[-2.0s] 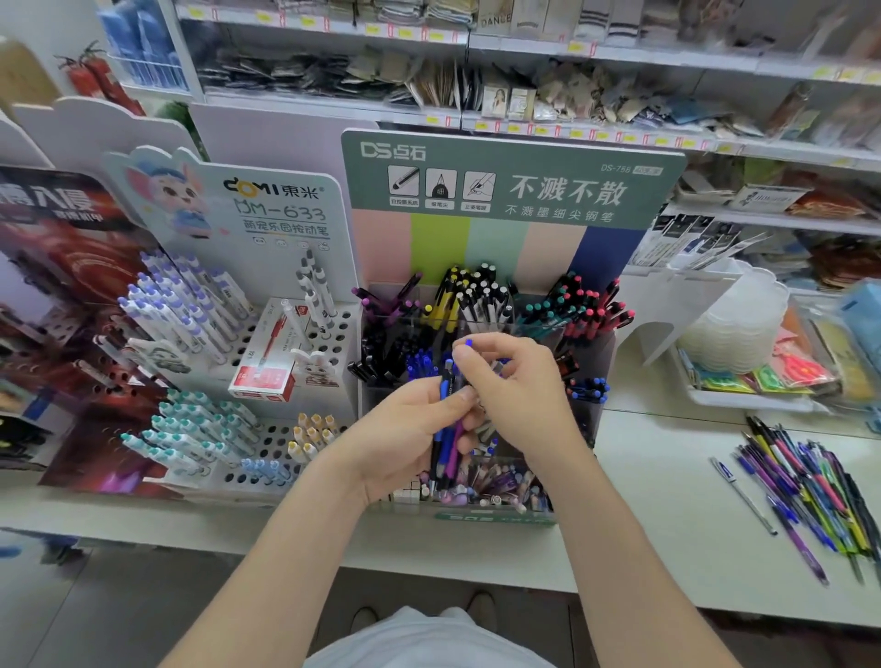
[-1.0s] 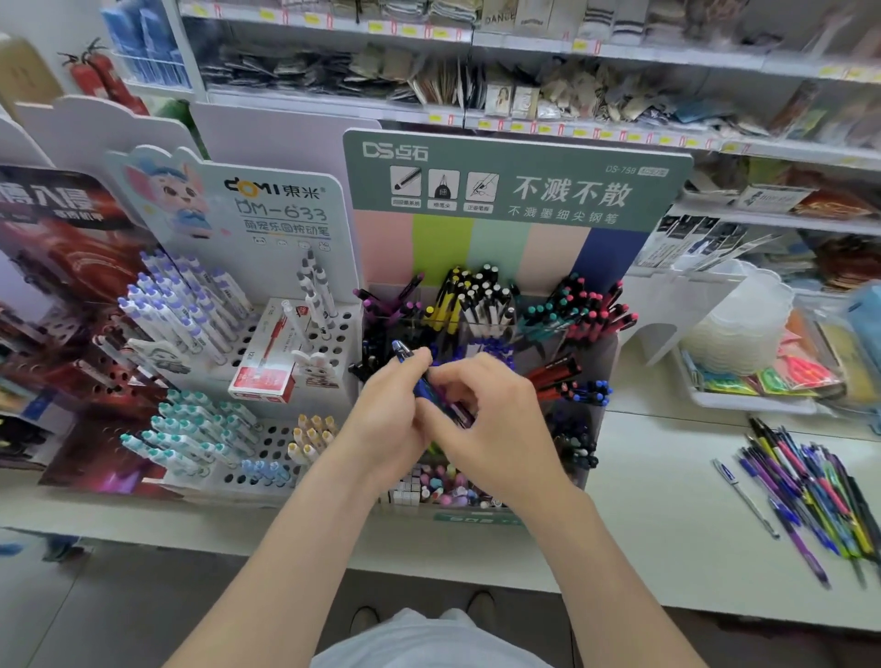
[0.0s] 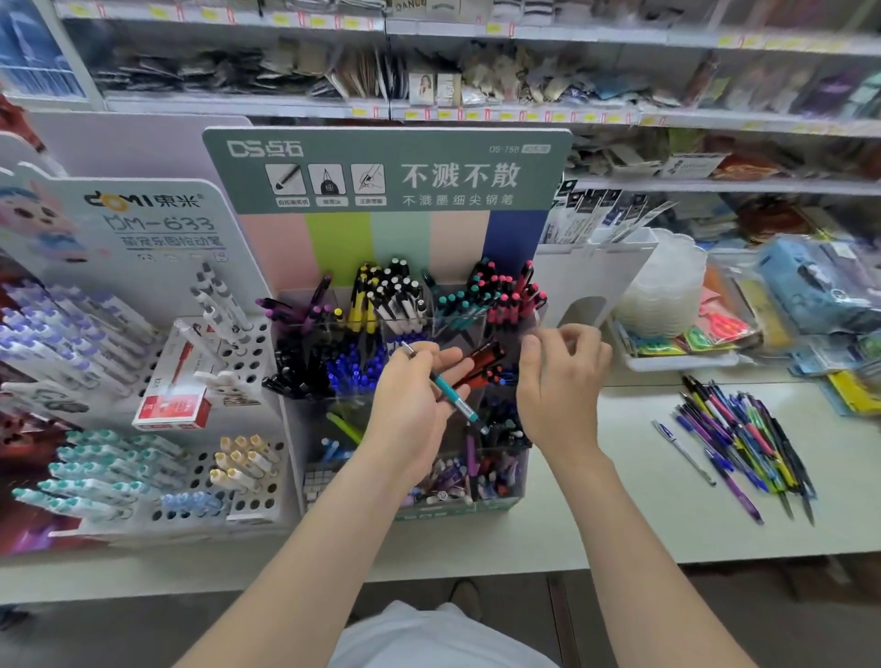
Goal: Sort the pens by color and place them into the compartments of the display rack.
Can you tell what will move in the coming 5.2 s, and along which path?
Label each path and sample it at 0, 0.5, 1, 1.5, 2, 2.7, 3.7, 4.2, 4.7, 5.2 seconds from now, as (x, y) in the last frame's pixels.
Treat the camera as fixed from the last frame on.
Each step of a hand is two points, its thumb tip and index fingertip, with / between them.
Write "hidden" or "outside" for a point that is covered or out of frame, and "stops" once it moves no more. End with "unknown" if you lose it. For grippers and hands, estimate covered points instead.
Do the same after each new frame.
teal pen: (443, 386) (442, 406) (413, 375) (282, 351) (297, 323) (486, 262) hidden hidden hidden hidden
purple pen: (471, 455) (473, 424) (475, 395) (316, 275) hidden hidden hidden hidden hidden hidden
left hand: (428, 358)/(443, 352) (430, 369)/(443, 362) (388, 338)/(400, 322) (242, 314)/(227, 292) (262, 304)/(249, 287) (435, 350)/(426, 325) (622, 566)/(629, 576) (764, 564)/(758, 567) (757, 502)/(734, 484) (699, 457)/(697, 465)
right hand: (534, 341)/(530, 344) (464, 447)/(479, 457) (469, 407)/(472, 420) (311, 277)/(318, 277) (334, 338)/(328, 342) (502, 244)/(499, 241) (692, 635)/(665, 611) (823, 632)/(795, 610) (837, 539)/(820, 538) (769, 503)/(762, 503)

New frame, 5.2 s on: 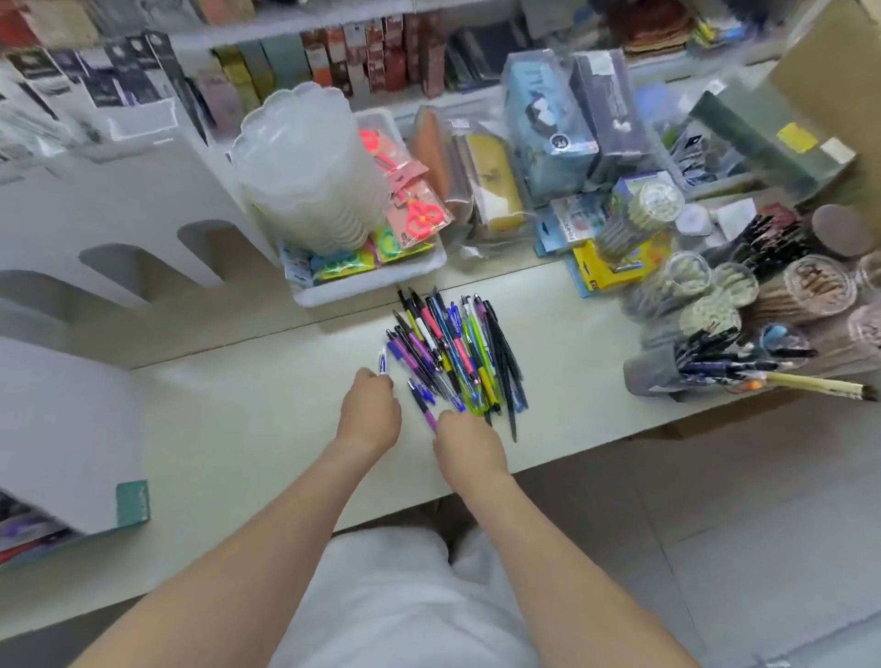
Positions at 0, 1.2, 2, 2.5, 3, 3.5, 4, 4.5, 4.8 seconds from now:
bunch of assorted pens: (434, 358) (394, 358) (388, 375) (342, 365) (431, 373) (442, 378) (430, 385) (411, 345) (424, 317)
lime green pen: hidden hidden (463, 453) (515, 442) (450, 402) (439, 383) (426, 399) hidden hidden
left hand: (384, 400)/(387, 407) (376, 379)/(377, 365) (393, 336)/(395, 352) (317, 337)/(317, 335) (427, 317)/(440, 325) (429, 317)/(451, 326) (470, 367)/(459, 362) (433, 325)/(427, 322) (449, 302)/(442, 289)
right hand: (451, 438)/(448, 437) (381, 401)/(418, 348) (412, 404)/(411, 379) (454, 378)/(445, 369) (440, 339)/(435, 330) (433, 312)/(431, 291) (429, 327)/(424, 293) (448, 294)/(426, 308) (445, 327)/(417, 339)

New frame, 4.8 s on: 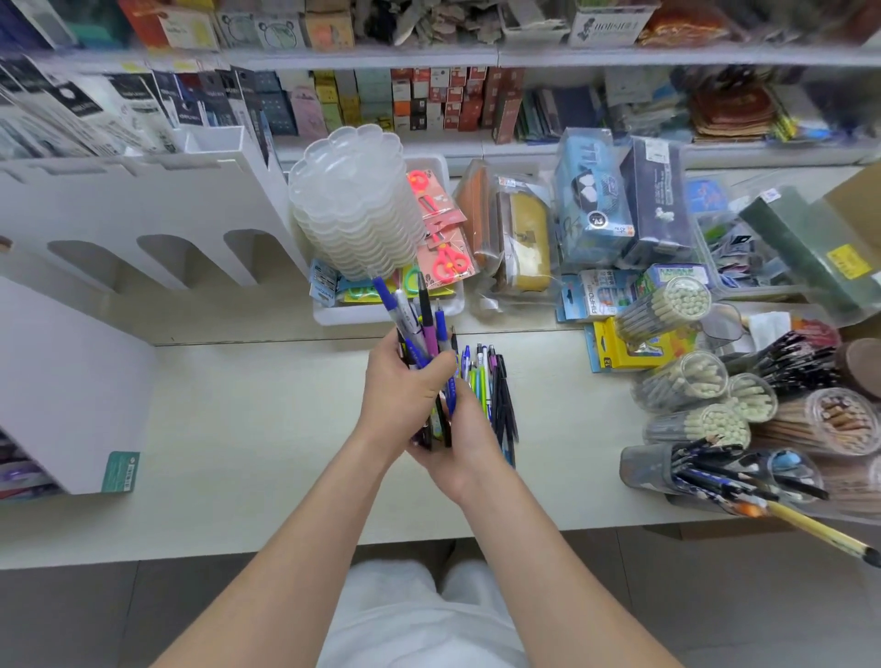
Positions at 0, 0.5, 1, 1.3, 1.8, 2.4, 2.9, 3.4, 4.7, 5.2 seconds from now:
bunch of assorted pens: (425, 361) (443, 344) (447, 326) (447, 340) (477, 383) (436, 465) (124, 591) outside outside outside
lime green pen: hidden hidden hidden hidden hidden (432, 506) (132, 635) outside hidden hidden
left hand: (448, 355)/(444, 341) (479, 358)/(468, 334) (487, 333)/(470, 308) (498, 353)/(468, 315) (525, 396)/(510, 371) (477, 459)/(483, 430) (166, 564)/(183, 510) outside outside outside
right hand: (442, 377)/(414, 380) (458, 355)/(441, 361) (462, 356)/(433, 341) (463, 361)/(434, 337) (523, 341)/(501, 322) (450, 385)/(440, 363) (108, 531)/(118, 501) outside outside outside

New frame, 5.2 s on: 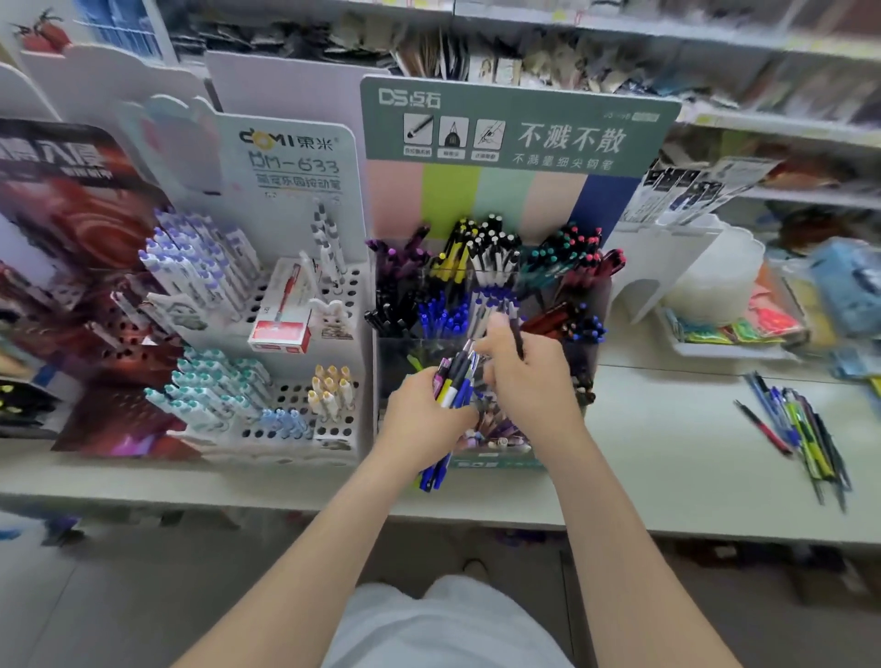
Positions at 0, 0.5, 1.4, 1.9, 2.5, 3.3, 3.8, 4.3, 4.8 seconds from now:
bunch of assorted pens: (452, 399) (472, 386) (425, 352) (367, 318) (365, 325) (365, 326) (360, 302) (373, 302) (422, 326)
purple and black pens: (515, 337) (503, 333) (459, 327) (428, 208) (422, 245) (402, 240) (395, 253) stops
lime green pen: hidden hidden (421, 372) hidden hidden hidden hidden hidden (408, 305)
left hand: (473, 411)/(462, 405) (492, 396)/(493, 376) (456, 337)/(447, 336) (388, 311)/(380, 312) (389, 320)/(382, 319) (386, 318)/(378, 317) (385, 296)/(377, 295) (396, 285)/(388, 282) (461, 309)/(449, 302)
right hand: (491, 321)/(485, 367) (477, 348)/(480, 342) (476, 338)/(474, 358) (421, 206)/(455, 203) (424, 253)/(433, 241) (414, 230)/(413, 229) (395, 242)/(389, 219) (424, 251)/(403, 217) (472, 346)/(462, 336)

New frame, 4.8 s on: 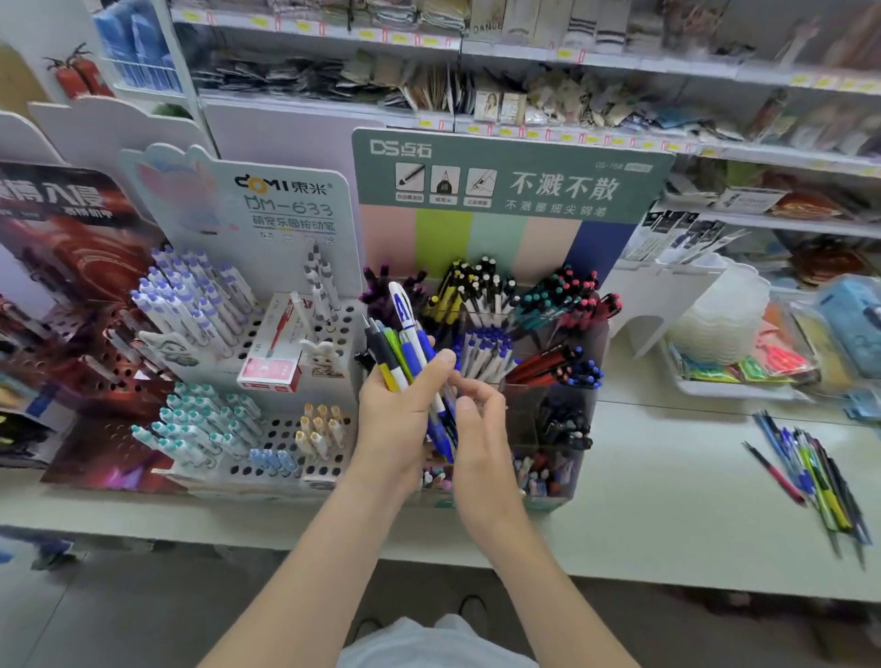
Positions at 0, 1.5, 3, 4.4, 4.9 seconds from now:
bunch of assorted pens: (410, 375) (384, 383) (384, 385) (433, 399) (462, 396)
clear pens with blue caps: (435, 413) (483, 362) (446, 350) hidden hidden
yellow and black pen: (388, 377) hidden (363, 370) (494, 375) (508, 383)
lime green pen: (396, 353) (408, 411) (395, 435) (446, 426) (458, 408)
left hand: (451, 359)/(439, 349) (393, 349)/(398, 364) (402, 360)/(408, 360) (458, 362)/(466, 378) (486, 405)/(474, 406)
right hand: (460, 398)/(452, 385) (518, 378)/(505, 370) (447, 359)/(455, 315) (517, 376)/(513, 379) (476, 369)/(478, 377)

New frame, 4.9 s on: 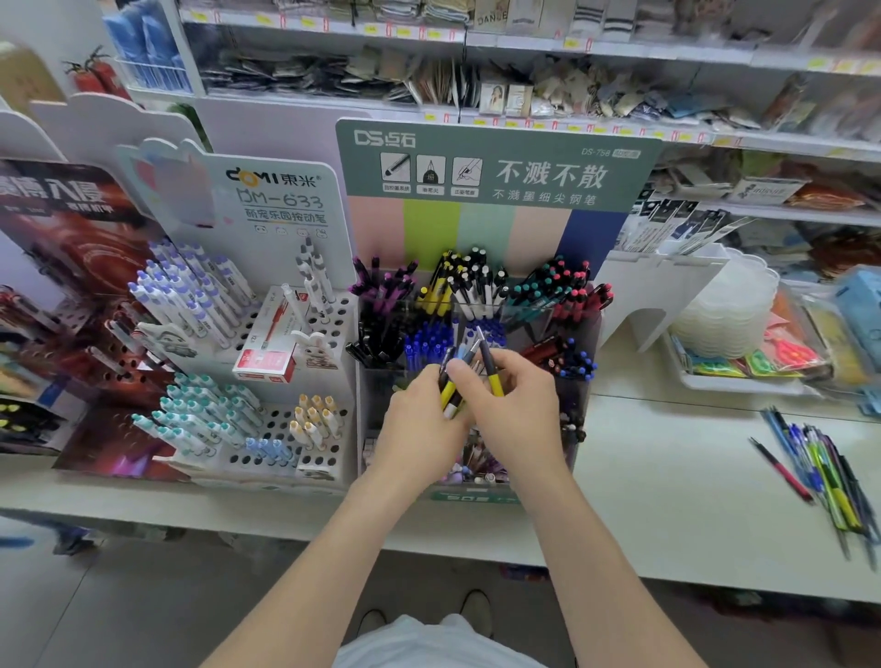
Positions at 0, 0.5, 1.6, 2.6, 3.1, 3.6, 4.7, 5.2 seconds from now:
bunch of assorted pens: (449, 386) (441, 384) (393, 337) (418, 376) (428, 384) (358, 391) (359, 404) (331, 410)
yellow and black pen: (491, 372) (520, 336) hidden hidden hidden hidden hidden hidden
lime green pen: (444, 398) (455, 381) (403, 363) (454, 381) (435, 360) (489, 385) hidden hidden
light blue pen: hidden hidden hidden hidden hidden (350, 372) (368, 386) (418, 388)
left hand: (473, 395)/(461, 396) (462, 398)/(453, 395) (426, 341)/(415, 328) (437, 356)/(441, 343) (448, 375)/(456, 361) (378, 382)/(378, 365) (371, 382)/(371, 354) (338, 388)/(334, 367)
right hand: (459, 359)/(462, 367) (522, 314)/(504, 305) (427, 272)/(420, 253) (460, 386)/(454, 365) (462, 398)/(459, 391) (475, 392)/(481, 384) (394, 413)/(389, 417) (388, 401)/(395, 399)

